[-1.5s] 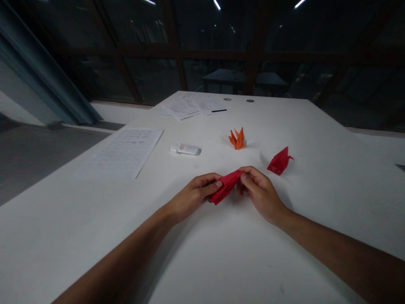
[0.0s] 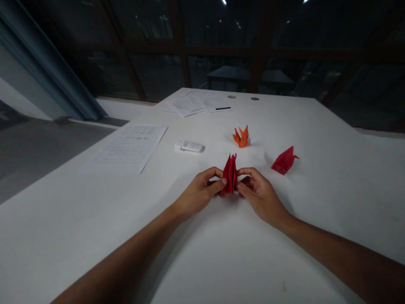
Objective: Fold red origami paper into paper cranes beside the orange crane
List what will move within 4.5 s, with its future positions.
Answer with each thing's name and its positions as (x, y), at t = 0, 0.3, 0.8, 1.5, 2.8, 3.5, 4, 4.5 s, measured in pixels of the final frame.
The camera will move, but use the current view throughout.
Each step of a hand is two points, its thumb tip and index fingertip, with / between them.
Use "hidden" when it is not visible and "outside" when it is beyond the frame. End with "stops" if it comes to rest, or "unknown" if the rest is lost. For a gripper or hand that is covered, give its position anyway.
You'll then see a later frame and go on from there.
red origami paper: (230, 175) (228, 175) (230, 175) (230, 175) (233, 184) (232, 196) (220, 183) (218, 180)
left hand: (231, 181)/(228, 183) (232, 183)/(228, 184) (232, 183)/(226, 183) (228, 177)/(225, 181) (225, 179)/(224, 174) (226, 178)/(226, 164) (223, 181)/(226, 172) (222, 177)/(224, 170)
right hand: (236, 183)/(236, 174) (236, 184)/(234, 179) (237, 183)/(235, 183) (238, 183)/(237, 181) (235, 188)/(238, 177) (239, 185)/(233, 169) (238, 193)/(231, 173) (239, 195)/(232, 169)

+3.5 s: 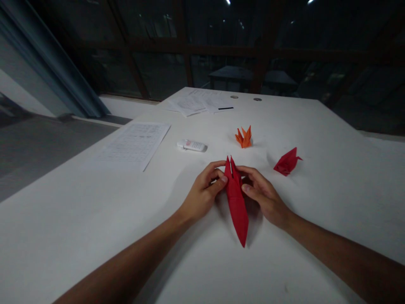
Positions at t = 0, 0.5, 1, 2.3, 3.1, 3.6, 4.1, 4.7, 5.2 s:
red origami paper: (235, 196) (224, 183) (221, 180) (218, 184) (231, 184) (234, 184) (235, 196) (237, 202) (240, 196)
left hand: (229, 178)/(230, 164) (226, 181)/(229, 172) (225, 177)/(228, 170) (222, 178)/(221, 172) (227, 174)/(226, 173) (238, 183)/(230, 171) (234, 180)/(233, 186) (233, 189)/(235, 186) (238, 195)/(234, 166)
right hand: (242, 186)/(236, 169) (242, 193)/(235, 173) (243, 195)/(236, 169) (238, 199)/(228, 207) (234, 192)/(235, 192) (239, 182)/(241, 185) (238, 184)/(245, 195) (239, 190)/(241, 196) (240, 181)/(240, 185)

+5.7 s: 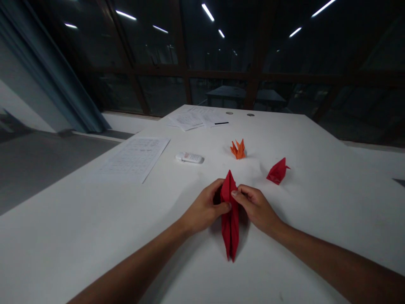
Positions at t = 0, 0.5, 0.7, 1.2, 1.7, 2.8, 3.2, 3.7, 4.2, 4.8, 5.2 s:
red origami paper: (230, 214) (231, 204) (228, 197) (229, 196) (228, 194) (227, 192) (231, 192) (228, 196) (227, 201) (230, 199) (229, 197)
left hand: (232, 206)/(238, 189) (230, 196)/(228, 180) (227, 189)/(224, 180) (226, 185)/(225, 189) (224, 183)/(222, 186) (224, 189)/(220, 179) (228, 190)/(224, 178) (215, 189)/(219, 178) (227, 202)/(221, 172) (218, 198)/(218, 172) (215, 192)/(219, 176)
right hand: (232, 192)/(238, 203) (236, 195)/(238, 198) (235, 196)/(236, 184) (235, 193)/(235, 192) (233, 194)/(238, 194) (234, 189)/(235, 188) (233, 190)/(237, 195) (239, 191)/(244, 198) (235, 197)/(238, 204) (238, 193)/(245, 201) (237, 193)/(244, 202)

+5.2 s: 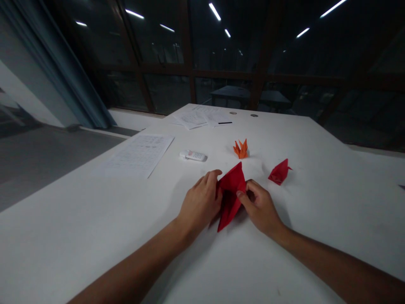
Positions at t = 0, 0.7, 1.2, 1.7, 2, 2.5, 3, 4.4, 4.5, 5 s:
red origami paper: (231, 194) (229, 185) (231, 186) (233, 180) (231, 183) (233, 193) (228, 201) (233, 196) (233, 197) (233, 199)
left hand: (218, 189)/(222, 174) (213, 188)/(222, 179) (220, 184)/(220, 181) (235, 192)/(234, 183) (231, 185)/(232, 184) (230, 192)/(231, 176) (232, 187)/(227, 181) (227, 191)/(238, 179) (227, 193)/(239, 181) (225, 191)/(237, 174)
right hand: (239, 191)/(245, 200) (241, 186)/(239, 181) (250, 178)/(242, 179) (237, 197)/(235, 190) (243, 199)/(241, 190) (241, 190)/(242, 177) (237, 199)/(232, 185) (240, 191)/(240, 188) (240, 191)/(239, 188) (242, 188)/(239, 189)

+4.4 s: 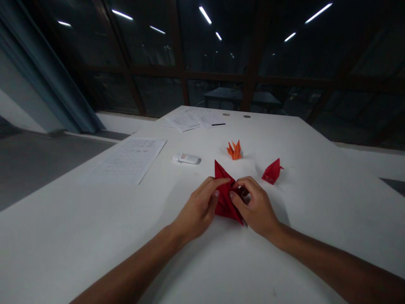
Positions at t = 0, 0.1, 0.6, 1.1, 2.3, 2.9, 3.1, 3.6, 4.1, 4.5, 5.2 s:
red origami paper: (227, 198) (227, 200) (227, 202) (229, 201) (227, 191) (224, 199) (222, 201) (224, 221) (230, 203) (231, 198) (227, 189)
left hand: (220, 194)/(231, 181) (220, 196)/(232, 183) (218, 194)/(229, 177) (222, 194)/(228, 189) (212, 188)/(209, 193) (203, 181)/(198, 186) (206, 180)/(200, 180) (206, 187)/(208, 186) (194, 199)/(216, 196) (200, 211)/(218, 195) (198, 190)/(211, 187)
right hand: (233, 193)/(233, 191) (233, 193)/(233, 190) (235, 190)/(233, 192) (238, 189)/(237, 192) (244, 183)/(243, 175) (243, 183)/(239, 180) (245, 179)/(240, 177) (244, 197)/(242, 198) (243, 186)/(242, 172) (248, 180)/(241, 176) (244, 188)/(235, 176)

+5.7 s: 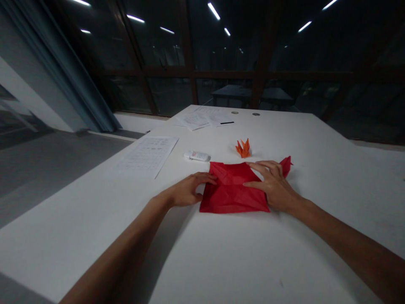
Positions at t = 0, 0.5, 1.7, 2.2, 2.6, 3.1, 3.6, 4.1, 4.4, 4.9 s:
red origami paper: (233, 188) (232, 175) (225, 180) (227, 177) (225, 189) (227, 187) (229, 180) (233, 184) (238, 183) (233, 186)
left hand: (200, 196)/(218, 186) (216, 176)/(208, 186) (231, 197)/(227, 189) (224, 186)/(222, 167) (215, 186)/(221, 175) (220, 179)/(220, 172) (218, 180)/(218, 170) (227, 198)/(233, 182) (231, 203)/(237, 196) (234, 204)/(230, 196)
right hand: (254, 189)/(243, 186) (250, 177)/(252, 183) (248, 184)/(240, 184) (240, 194)/(234, 187) (238, 200)/(234, 196) (236, 204)/(235, 195) (246, 185)/(243, 186) (242, 187)/(244, 181) (243, 189)/(250, 167) (254, 182)/(243, 185)

